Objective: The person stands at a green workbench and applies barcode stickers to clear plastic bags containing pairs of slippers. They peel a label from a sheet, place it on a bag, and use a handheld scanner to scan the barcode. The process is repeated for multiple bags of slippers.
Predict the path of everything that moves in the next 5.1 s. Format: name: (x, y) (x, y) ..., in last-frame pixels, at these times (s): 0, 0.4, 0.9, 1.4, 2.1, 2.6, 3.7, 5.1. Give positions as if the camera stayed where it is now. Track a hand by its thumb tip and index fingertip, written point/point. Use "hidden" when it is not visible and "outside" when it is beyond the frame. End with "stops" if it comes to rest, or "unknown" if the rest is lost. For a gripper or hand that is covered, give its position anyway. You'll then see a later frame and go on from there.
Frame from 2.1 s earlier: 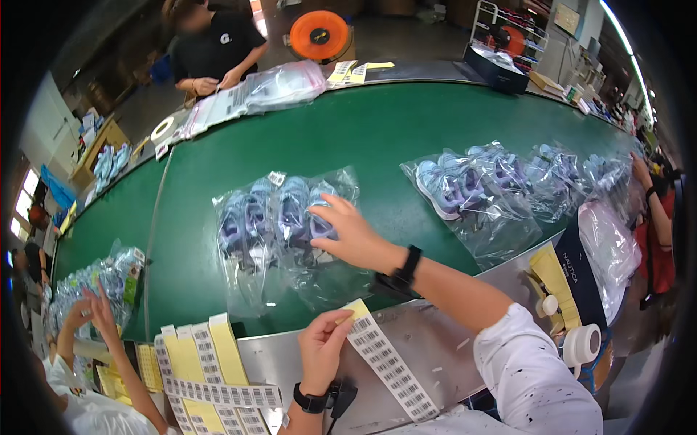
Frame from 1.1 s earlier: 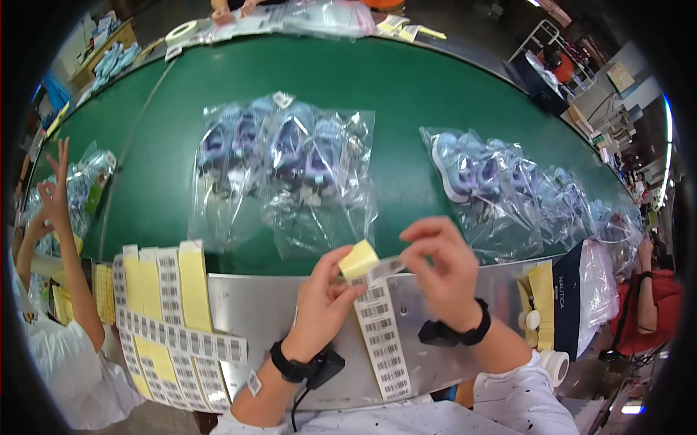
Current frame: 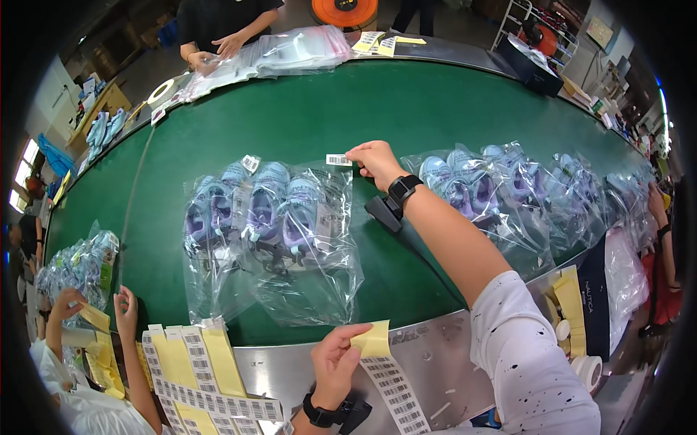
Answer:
barcode label strip with yellow backing: (392, 381) (399, 381) (419, 370) (416, 369) (423, 382) (430, 359) (429, 351) (437, 377)
clear bag of blue slippers: (463, 198) (463, 198) (464, 208) (355, 214) (283, 228) stops
white barcode sticker: (339, 160) (334, 172) (345, 173) hidden hidden hidden hidden hidden
white barcode sticker: hidden hidden hidden hidden (394, 327) (399, 166) (350, 152) (154, 234)
left hand: (357, 347)/(365, 327) (365, 347)/(371, 325) (401, 337)/(377, 298) (393, 333)/(388, 314) (400, 336)/(394, 316) (405, 332)/(392, 304) (410, 334)/(400, 309) (415, 339)/(415, 325)
right hand: (346, 155)/(348, 157) (334, 171)/(345, 167) (472, 186)/(472, 158) (368, 228)/(374, 189) (419, 332)/(417, 326) (416, 166)/(418, 165) (362, 148)/(365, 149) (439, 331)/(437, 325)

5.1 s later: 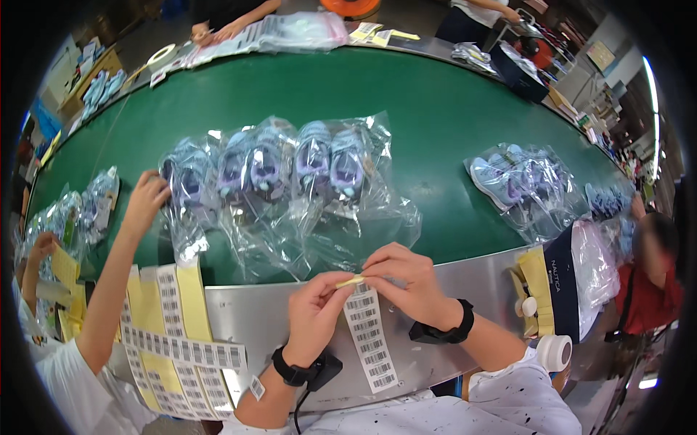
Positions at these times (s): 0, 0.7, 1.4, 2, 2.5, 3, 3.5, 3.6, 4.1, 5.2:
barcode label strip with yellow backing: (368, 332) (380, 318) (373, 325) (372, 323) (360, 321) (366, 321) (366, 320) (367, 321) (371, 322) (364, 318)
white barcode sticker: (357, 288) (355, 278) (353, 279) (347, 289) (332, 262) (349, 98) (321, 127) (320, 128) (312, 131) (286, 129)
left hand: (348, 289)/(349, 275) (356, 292)/(350, 267) (362, 286)/(359, 268) (369, 281)/(363, 264) (352, 296)/(343, 264) (357, 293)/(350, 265) (357, 295)/(351, 268) (357, 295)/(351, 268) (359, 294)/(352, 264) (341, 281)/(340, 264)
right hand: (371, 281)/(368, 273) (376, 278)/(377, 267) (384, 275)/(382, 266) (384, 278)/(378, 270) (377, 250)/(376, 242) (339, 133)/(354, 105) (329, 123)/(332, 125) (327, 123)/(330, 125) (324, 134)/(339, 124) (369, 233)/(367, 211)

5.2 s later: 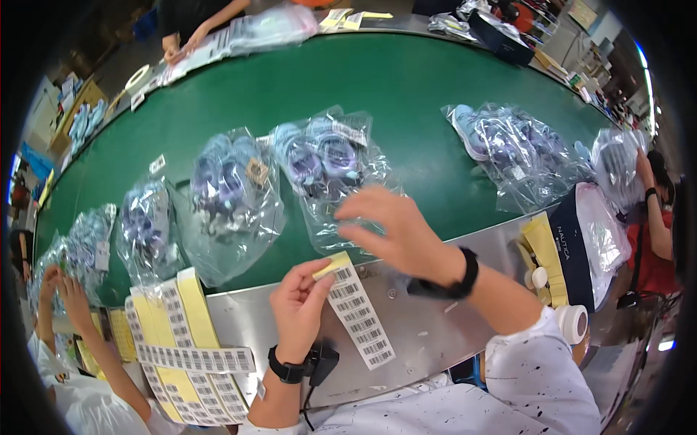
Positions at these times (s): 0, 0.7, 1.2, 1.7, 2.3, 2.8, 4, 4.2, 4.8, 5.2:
barcode label strip with yellow backing: (356, 311) (366, 305) (372, 299) (374, 299) (371, 292) (396, 303) (391, 289) (395, 290) (403, 291) (407, 291)
clear bag of blue slippers with green tag: (495, 147) (495, 147) (495, 147) (495, 147) (495, 147) (465, 150) (357, 165) (357, 165) (351, 164) (347, 167)
white barcode sticker: hidden (344, 269) (363, 91) (371, 93) (348, 120) (349, 118) hidden hidden hidden hidden
white barcode sticker: hidden hidden hidden hidden hidden hidden (434, 164) (423, 115) (397, 95) (384, 100)
left hand: (330, 277)/(327, 260) (359, 281)/(349, 252) (352, 276)/(339, 248) (352, 278)/(342, 253) (345, 278)/(328, 247) (370, 284)/(367, 263) (377, 274)/(364, 246) (375, 271)/(364, 246) (385, 274)/(375, 250) (390, 274)/(379, 250)
right hand: (350, 229)/(345, 207) (375, 266)/(376, 264) (349, 108)/(361, 99) (372, 107)/(377, 101) (350, 122)/(354, 109) (460, 151)/(470, 125) (422, 175)/(425, 176) (411, 116)/(409, 116) (387, 97)/(387, 97) (374, 100)/(376, 99)

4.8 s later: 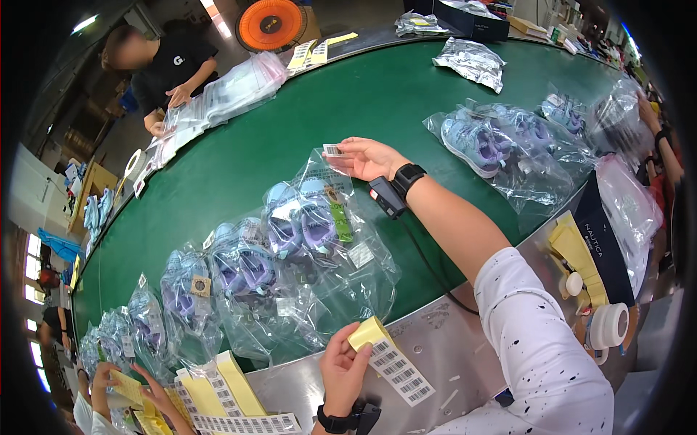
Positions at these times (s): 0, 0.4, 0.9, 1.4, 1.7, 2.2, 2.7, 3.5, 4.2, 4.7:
barcode label strip with yellow backing: (392, 361) (397, 360) (378, 357) (363, 328) (338, 337) (354, 371) (371, 367) (358, 405) (330, 405) (330, 400)
clear bag of blue slippers with green tag: (316, 237) (317, 239) (196, 322) stops
clear bag of blue slippers: (479, 150) (479, 150) (479, 150) (411, 163) (300, 281) (289, 308) stops
white barcode sticker: (333, 150) (327, 158) (166, 266) stops
white barcode sticker: hidden hidden hidden hidden hidden (330, 410) (361, 402) outside (361, 348) (302, 206)
left hand: (369, 347)/(356, 324) (375, 346)/(361, 323) (363, 348)/(345, 322) (369, 339)/(363, 318) (361, 348)/(355, 326) (359, 376)/(361, 362) (367, 383)/(365, 367) (364, 418)/(361, 406) (337, 415)/(317, 389) (337, 414)/(321, 394)
right hand: (340, 144)/(340, 144) (327, 152)/(331, 150) (340, 152)/(340, 132) (441, 141)/(438, 131) (346, 228)/(332, 207) (382, 374)/(375, 364) (397, 372)/(390, 359) (385, 409)/(386, 405) (384, 309)/(387, 303) (313, 198)/(320, 197)

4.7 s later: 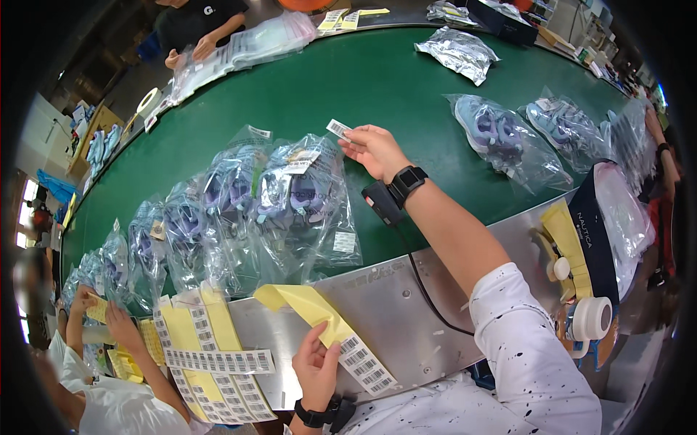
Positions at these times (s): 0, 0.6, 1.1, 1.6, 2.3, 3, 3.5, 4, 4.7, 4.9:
barcode label strip with yellow backing: (332, 330) (326, 329) (315, 324) (314, 316) (344, 337) (328, 318) (326, 315) (326, 317) (335, 324) (335, 324)
clear bag of blue slippers with green tag: (501, 136) (501, 136) (501, 136) (360, 164) (306, 179) stops
white barcode sticker: (340, 130) (261, 123) stops
white barcode sticker: hidden hidden hidden hidden (378, 365) (369, 388) (364, 95) (376, 97) (360, 120) (369, 117)
left hand: (337, 345)/(323, 323) (336, 346)/(321, 325) (329, 345)/(301, 319) (317, 333)/(311, 322) (347, 346)/(342, 335) (351, 342)/(334, 317) (352, 336)/(337, 314) (341, 346)/(327, 325) (346, 345)/(334, 324) (347, 338)/(327, 318)
right hand: (346, 130)/(352, 131) (323, 210)/(327, 198) (395, 88)/(403, 83) (359, 160)/(362, 129) (372, 340)/(372, 335) (412, 273)/(413, 269) (373, 117)/(388, 94) (379, 101)/(381, 103) (362, 126)/(378, 110) (440, 112)/(441, 109)

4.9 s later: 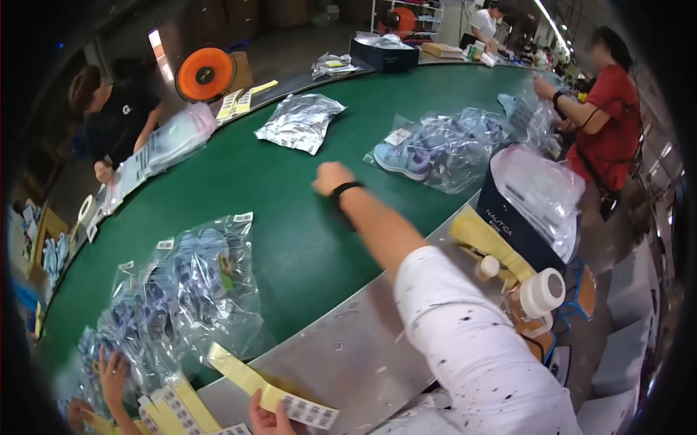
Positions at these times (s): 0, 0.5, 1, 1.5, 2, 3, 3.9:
barcode label strip with yellow backing: (268, 394) (275, 380) (262, 402) (264, 400) (256, 395) stops
clear bag of blue slippers: (423, 154) (390, 183) (234, 282) stops
clear bag of blue slippers: (479, 130) (479, 130) (479, 130) (479, 130) (479, 130) (479, 130) (435, 155)
white barcode sticker: hidden hidden (301, 396) (304, 403) (288, 193) (205, 204) (205, 204)
white barcode sticker: hidden hidden hidden hidden (304, 410) (291, 405) (290, 402)
left hand: (281, 404)/(260, 390) (288, 399)/(266, 387) (289, 406)/(283, 397) (299, 411)/(273, 393) (281, 413)/(258, 397) (278, 413)/(258, 399) (286, 407)/(262, 396)
right hand: (320, 181)/(322, 177) (363, 190)/(353, 184) (305, 397)/(289, 387) (302, 403)/(293, 399) (294, 195)/(298, 195) (299, 242)/(310, 227) (408, 168)/(407, 164)

